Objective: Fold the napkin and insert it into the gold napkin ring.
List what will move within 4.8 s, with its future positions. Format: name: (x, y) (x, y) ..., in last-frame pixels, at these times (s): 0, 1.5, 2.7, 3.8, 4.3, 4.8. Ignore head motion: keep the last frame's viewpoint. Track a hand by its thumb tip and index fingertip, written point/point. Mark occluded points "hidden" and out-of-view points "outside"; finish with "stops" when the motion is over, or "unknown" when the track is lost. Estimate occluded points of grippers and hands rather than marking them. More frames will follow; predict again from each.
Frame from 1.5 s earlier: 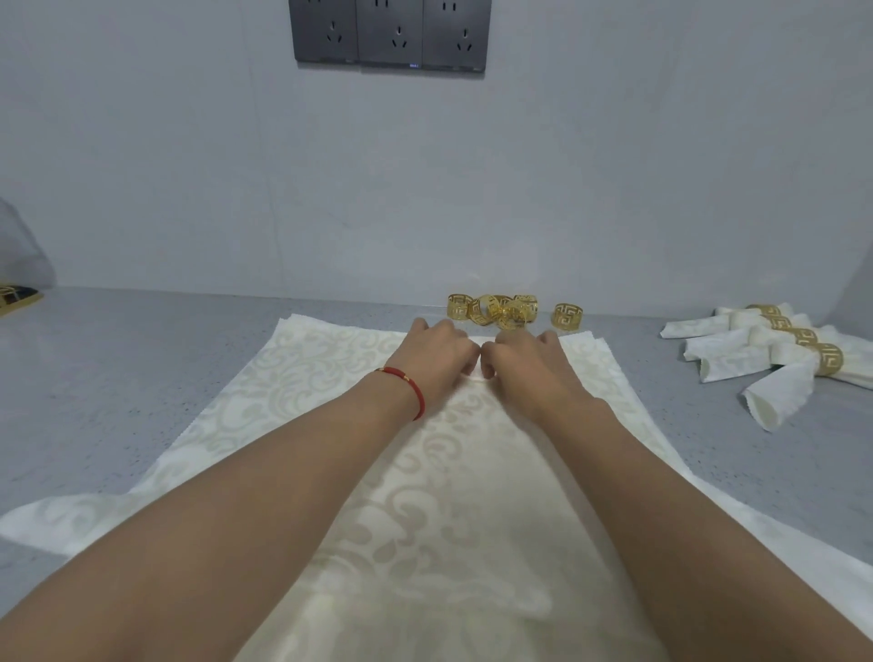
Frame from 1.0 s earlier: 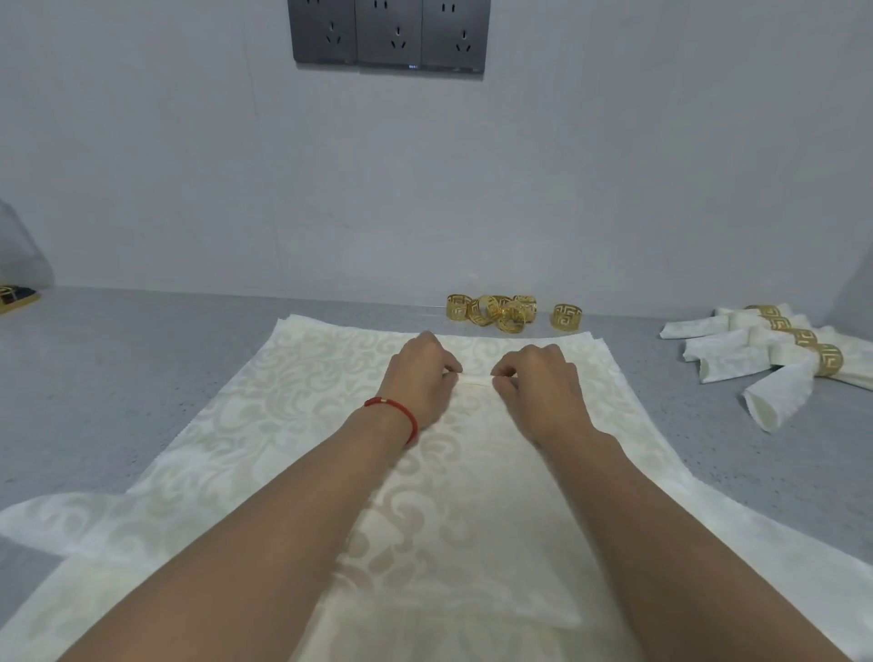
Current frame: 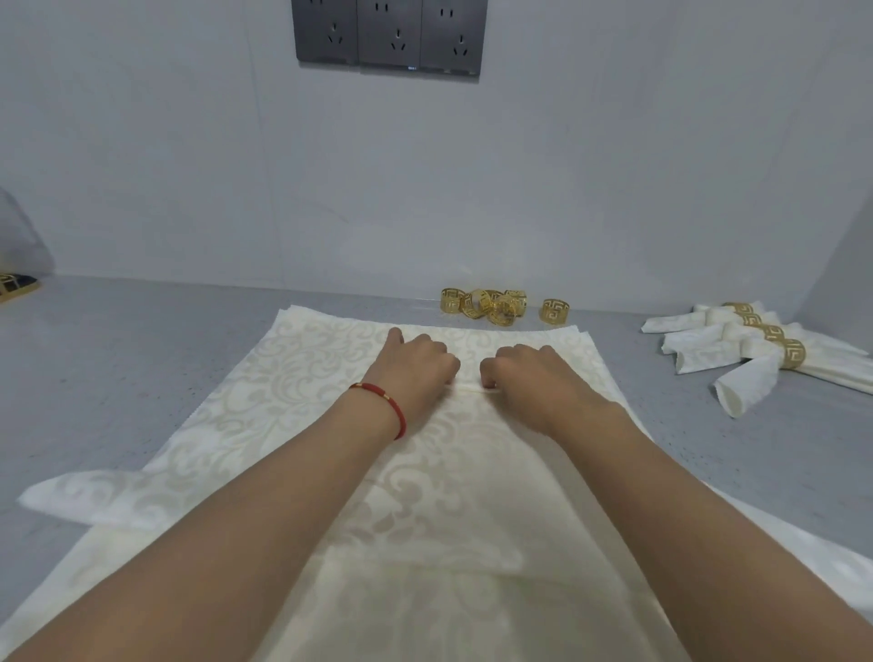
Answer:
cream patterned napkin: (457, 485) (462, 472) (467, 446) (463, 429) (465, 423) (468, 415)
left hand: (420, 375)/(442, 378) (404, 388)/(427, 394) (398, 399)/(421, 401) (401, 391)/(407, 392) (405, 401)/(414, 397) (391, 400)/(415, 404)
right hand: (514, 379)/(493, 382) (527, 399)/(516, 411) (539, 406)/(517, 405) (535, 394)/(523, 398) (530, 403)/(518, 400) (541, 410)/(527, 412)

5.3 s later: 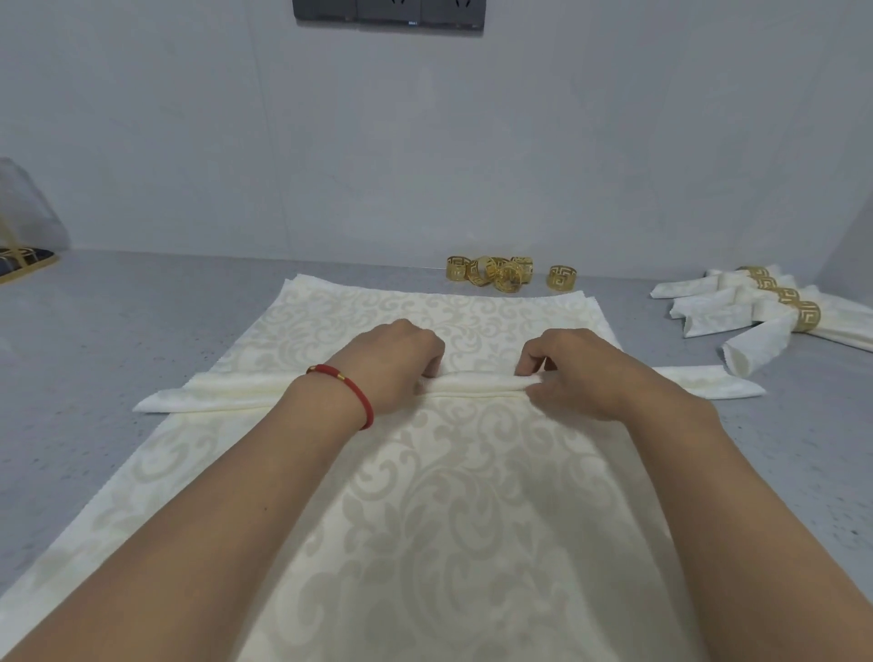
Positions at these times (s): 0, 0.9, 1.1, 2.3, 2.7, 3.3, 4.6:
cream patterned napkin: (475, 385) (475, 387) (454, 395) (479, 399) (506, 396) (526, 395) (486, 396)
left hand: (410, 373)/(427, 369) (468, 414)/(454, 368) (432, 400)/(424, 354) (446, 390)/(443, 387) (458, 382)/(452, 384) (472, 383)/(455, 379) (462, 390)/(446, 390)
right hand: (533, 387)/(525, 386) (553, 349)/(591, 328) (446, 359)/(456, 322) (458, 370)/(452, 336) (542, 376)/(569, 390) (528, 376)/(532, 384) (523, 361)/(507, 358)

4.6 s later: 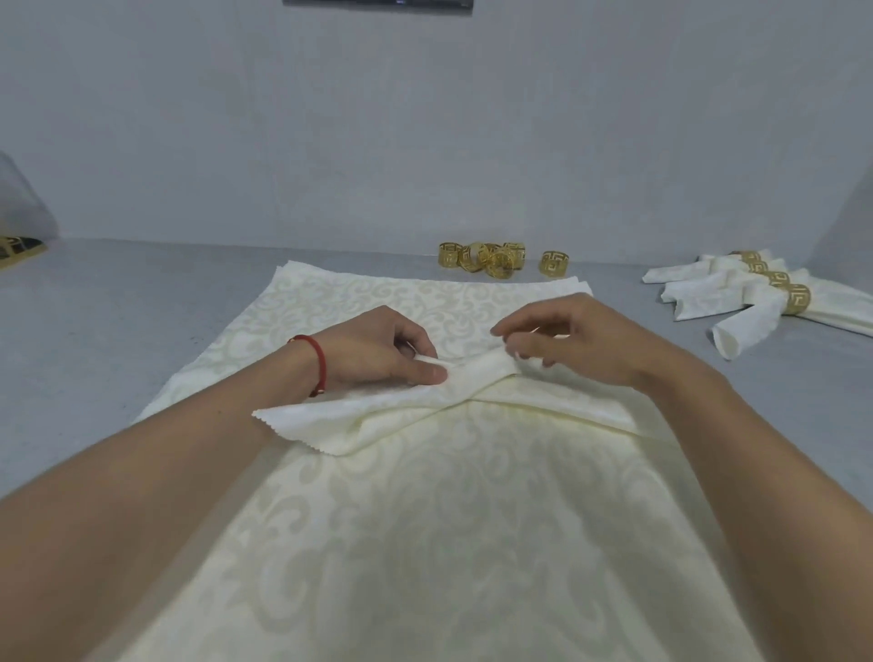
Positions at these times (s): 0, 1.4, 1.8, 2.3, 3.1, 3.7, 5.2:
cream patterned napkin: (475, 377) (472, 364) (463, 360) (468, 357) (415, 318) (422, 317) (453, 306)
gold napkin ring: (499, 266) (499, 266) (499, 266) (499, 266) (494, 263) (500, 263) (532, 337)
left hand: (451, 371)/(435, 372) (466, 372)/(454, 361) (454, 349)/(450, 350) (452, 355)/(446, 358) (366, 320)/(378, 318) (369, 331)/(379, 329) (404, 319)/(414, 316)
right hand: (511, 342)/(496, 340) (484, 365)/(471, 362) (477, 361)/(482, 356) (474, 350)/(465, 348) (504, 262)/(506, 248) (504, 274)/(509, 258) (526, 366)/(540, 325)

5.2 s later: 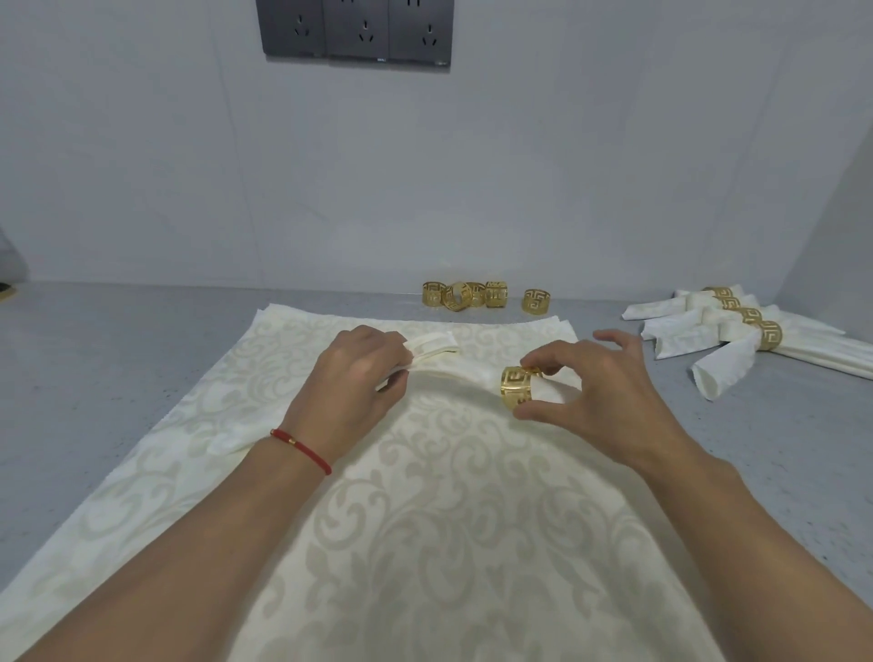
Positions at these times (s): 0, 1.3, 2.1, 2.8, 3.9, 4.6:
cream patterned napkin: (436, 355) (471, 352) (464, 374) (478, 375) (439, 432) (434, 434)
gold napkin ring: (516, 386) (511, 355) (499, 372) (445, 374) (468, 430) (462, 426)
left hand: (387, 369)/(396, 367) (429, 354)/(436, 365) (468, 411)/(475, 338) (466, 390)/(458, 362) (439, 428)/(442, 397) (439, 424)/(441, 418)
right hand: (511, 417)/(524, 373) (520, 353)/(506, 360) (495, 371)/(500, 377) (495, 365)/(496, 366) (490, 386)/(508, 424) (456, 434)/(468, 408)

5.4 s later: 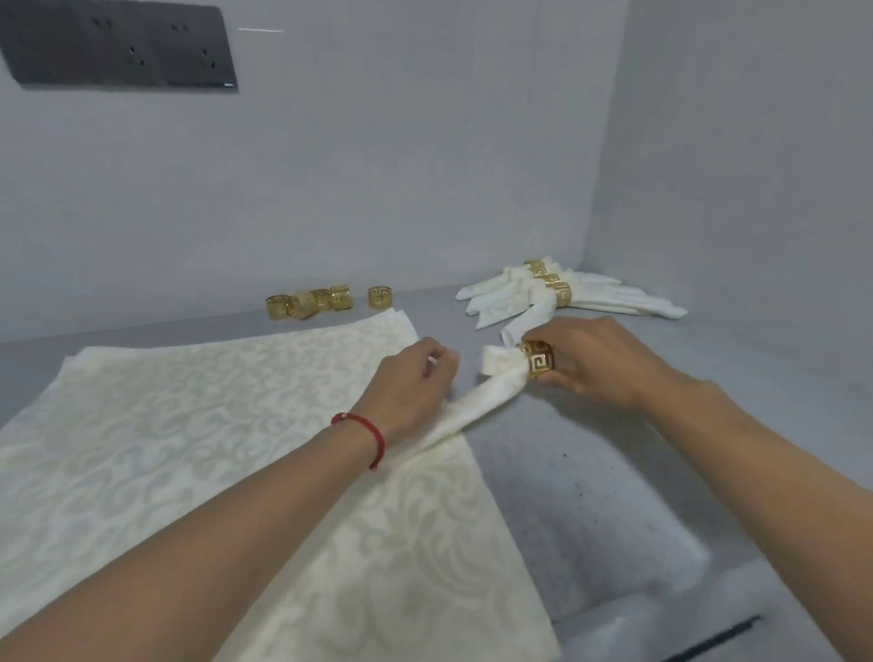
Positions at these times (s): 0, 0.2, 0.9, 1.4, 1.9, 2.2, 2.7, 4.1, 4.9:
cream patterned napkin: (511, 369) (580, 349) (559, 313) (547, 330) stops
gold napkin ring: (537, 358) (601, 339) (575, 304) stops
cream patterned napkin: (252, 437) (252, 437) (252, 437) (252, 437) (262, 449) (277, 450) (309, 437) (313, 452) (319, 472)
left hand: (455, 351)/(455, 367) (479, 368)/(472, 375) (481, 371)/(476, 377) (445, 369)/(459, 353) (288, 559)/(291, 575) (295, 582)/(294, 504) (227, 507)/(228, 527) (108, 425)/(109, 441) (210, 387)/(219, 379)
right hand: (534, 374)/(534, 362) (595, 350)/(592, 341) (578, 311)/(570, 288) (507, 370)/(500, 369) (399, 546)/(407, 526) (350, 439)/(373, 446) (427, 429)/(391, 422) (301, 377)/(317, 382) (244, 382)/(265, 384)

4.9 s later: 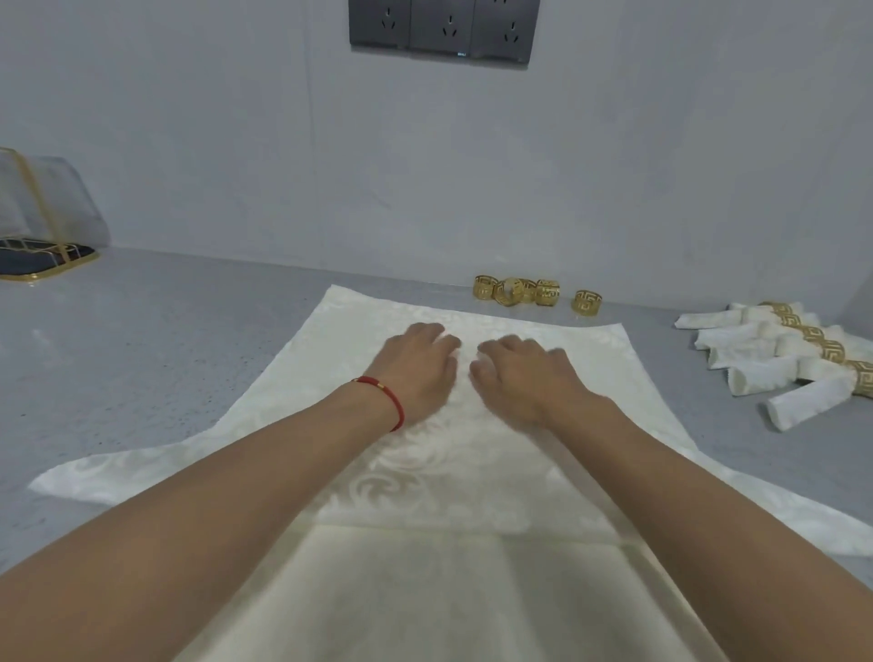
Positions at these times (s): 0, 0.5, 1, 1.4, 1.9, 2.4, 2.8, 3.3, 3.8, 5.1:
cream patterned napkin: (457, 450) (457, 464) (456, 467) (449, 466) (450, 469) (453, 469) (455, 467) (459, 461) (460, 464) (471, 453)
left hand: (450, 354)/(450, 347) (450, 341)/(456, 349) (453, 332)/(454, 338) (443, 331)/(457, 332) (446, 334)/(457, 328) (439, 340)/(453, 349) (438, 346)/(450, 356) (438, 349)/(449, 357) (413, 364)/(434, 359) (417, 370)/(429, 377)
right hand: (482, 359)/(489, 364) (484, 332)/(480, 333) (499, 341)/(489, 344) (490, 337)/(480, 340) (489, 344)/(479, 350) (498, 349)/(481, 351) (489, 357)/(496, 356) (517, 364)/(501, 364) (531, 377)/(511, 371) (529, 389)/(527, 389)

